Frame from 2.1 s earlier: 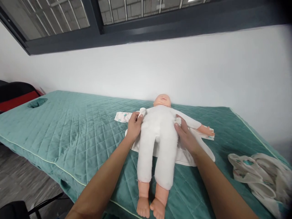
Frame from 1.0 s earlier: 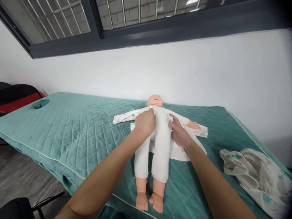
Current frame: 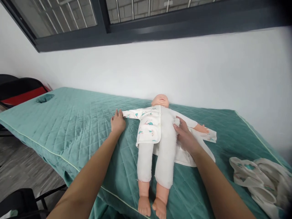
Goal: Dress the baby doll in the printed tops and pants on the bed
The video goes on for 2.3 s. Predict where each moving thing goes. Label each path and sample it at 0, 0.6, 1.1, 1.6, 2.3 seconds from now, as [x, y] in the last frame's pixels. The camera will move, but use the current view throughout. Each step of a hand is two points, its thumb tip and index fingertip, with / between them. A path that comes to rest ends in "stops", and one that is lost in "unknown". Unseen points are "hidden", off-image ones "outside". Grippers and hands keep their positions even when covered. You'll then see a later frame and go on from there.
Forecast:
left hand: [123, 117]/[121, 110] [123, 121]/[125, 114] [141, 143]/[141, 148] [141, 141]/[142, 143] [138, 141]/[140, 141]
right hand: [174, 123]/[175, 115] [181, 117]/[177, 116] [156, 109]/[156, 106] [161, 109]/[163, 112] [178, 124]/[174, 122]

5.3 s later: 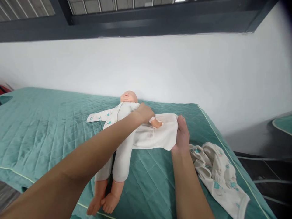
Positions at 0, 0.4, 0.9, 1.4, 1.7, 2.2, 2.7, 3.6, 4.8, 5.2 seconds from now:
baby doll: [122, 141] [119, 145] [123, 147] [123, 138] [122, 138] [120, 140] [120, 140] [120, 140] [120, 140] [126, 139]
printed baby top: [148, 135] [147, 135] [145, 138] [143, 129] [137, 128] [135, 121] [132, 123] [121, 123] [123, 125] [127, 123]
left hand: [150, 121]/[148, 121] [146, 121]/[148, 122] [148, 121]/[149, 119] [146, 111]/[145, 112] [143, 122]/[150, 114] [136, 105]/[142, 103] [134, 106]/[135, 102] [98, 141]/[103, 136] [97, 144]/[99, 134] [99, 113]/[104, 112]
right hand: [178, 116]/[176, 123] [182, 115]/[181, 121] [171, 117]/[171, 122] [145, 129]/[147, 120] [136, 134]/[136, 126] [132, 140]/[134, 130] [130, 140]/[130, 132] [126, 142]/[126, 124] unknown

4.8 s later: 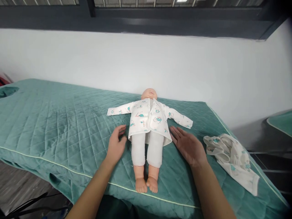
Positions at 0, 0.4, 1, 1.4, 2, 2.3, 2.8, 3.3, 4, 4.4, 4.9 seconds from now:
baby doll: [148, 133] [147, 132] [147, 133] [147, 133] [147, 132] [147, 132] [147, 131] [151, 121] [149, 119] stops
printed baby top: [149, 118] [149, 118] [149, 118] [149, 118] [149, 117] [149, 117] [148, 117] [151, 109] [149, 109] stops
left hand: [125, 135]/[126, 126] [120, 107]/[124, 107] [110, 104]/[113, 103] [106, 104]/[108, 103] [114, 110]/[114, 107] [133, 115]/[135, 116] [135, 108]/[141, 109] [140, 101]/[145, 102] [130, 105]/[127, 104] [136, 103]/[136, 102] [136, 105]/[138, 104]

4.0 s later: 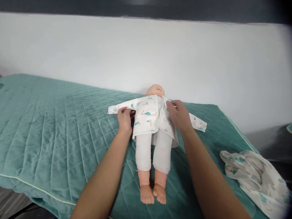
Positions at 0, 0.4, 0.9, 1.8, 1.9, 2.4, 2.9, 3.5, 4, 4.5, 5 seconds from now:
printed baby top: [154, 116] [154, 116] [152, 117] [158, 117] [159, 113] [176, 121] [175, 120] [175, 120] [179, 124] stops
printed baby pants: [256, 178] [256, 178] [256, 178] [256, 178] [256, 178] [256, 178] [256, 178] [256, 178] [256, 178] [255, 185] [250, 175]
left hand: [131, 109]/[127, 107] [137, 108]/[138, 106] [138, 110]/[140, 109] [144, 130]/[148, 125] [137, 123]/[139, 122] [121, 124]/[113, 120] [133, 135]/[127, 127] [128, 136]/[128, 130] [127, 137]/[124, 129] [142, 163]/[146, 162] outside
right hand: [168, 102]/[169, 106] [164, 99]/[166, 102] [155, 109]/[155, 100] [168, 136]/[166, 134] [174, 133]/[173, 135] [188, 139]/[186, 144] [175, 143]/[182, 137] [181, 147]/[181, 138] [214, 179]/[215, 165] [280, 179]/[274, 182] [277, 206]/[258, 180]

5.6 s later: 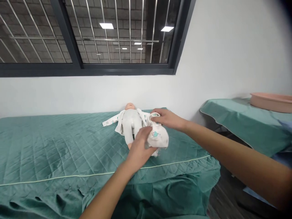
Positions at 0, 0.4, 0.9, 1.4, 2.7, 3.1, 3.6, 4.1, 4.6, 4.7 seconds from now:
printed baby pants: [157, 135] [134, 131] [130, 124] [134, 127] [130, 136] [136, 136] [137, 155] [138, 154] [136, 144] [137, 144]
left hand: [157, 144]/[152, 127] [136, 110]/[135, 105] [112, 100]/[120, 102] [128, 103]/[128, 106] [133, 125]/[136, 122] [139, 126]/[141, 125] [137, 143]/[138, 143] [141, 143]/[143, 141] [139, 134]/[139, 130] [140, 134]/[140, 130]
right hand: [152, 118]/[152, 118] [144, 113]/[140, 103] [136, 104]/[142, 108] [136, 116]/[138, 120] [132, 129]/[129, 129] [143, 122]/[137, 122] [140, 146]/[139, 145] [143, 144]/[142, 141] [146, 135]/[145, 132] [146, 135]/[144, 132]

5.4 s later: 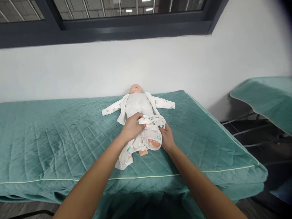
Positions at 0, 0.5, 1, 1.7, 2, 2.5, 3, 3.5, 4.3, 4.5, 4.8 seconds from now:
printed baby pants: [143, 137] [143, 134] [139, 136] [139, 134] [138, 133] [138, 133] [137, 135] [141, 134] [146, 140] [146, 143] [149, 147]
left hand: [145, 125]/[145, 120] [145, 120]/[147, 116] [137, 120]/[136, 119] [137, 130]/[139, 127] [133, 120]/[136, 121] [136, 127]/[141, 121] [132, 119]/[135, 120] [136, 130]/[138, 124] [135, 131]/[137, 127] [136, 138]/[138, 135] [143, 153]/[142, 151]
right hand: [156, 125]/[156, 119] [156, 121]/[155, 117] [155, 126]/[155, 119] [138, 114]/[143, 116] [136, 120]/[137, 119] [139, 118]/[141, 117] [136, 127]/[134, 126] [137, 115]/[136, 116] [137, 130]/[136, 128] [136, 133]/[136, 131] [141, 139]/[139, 136]

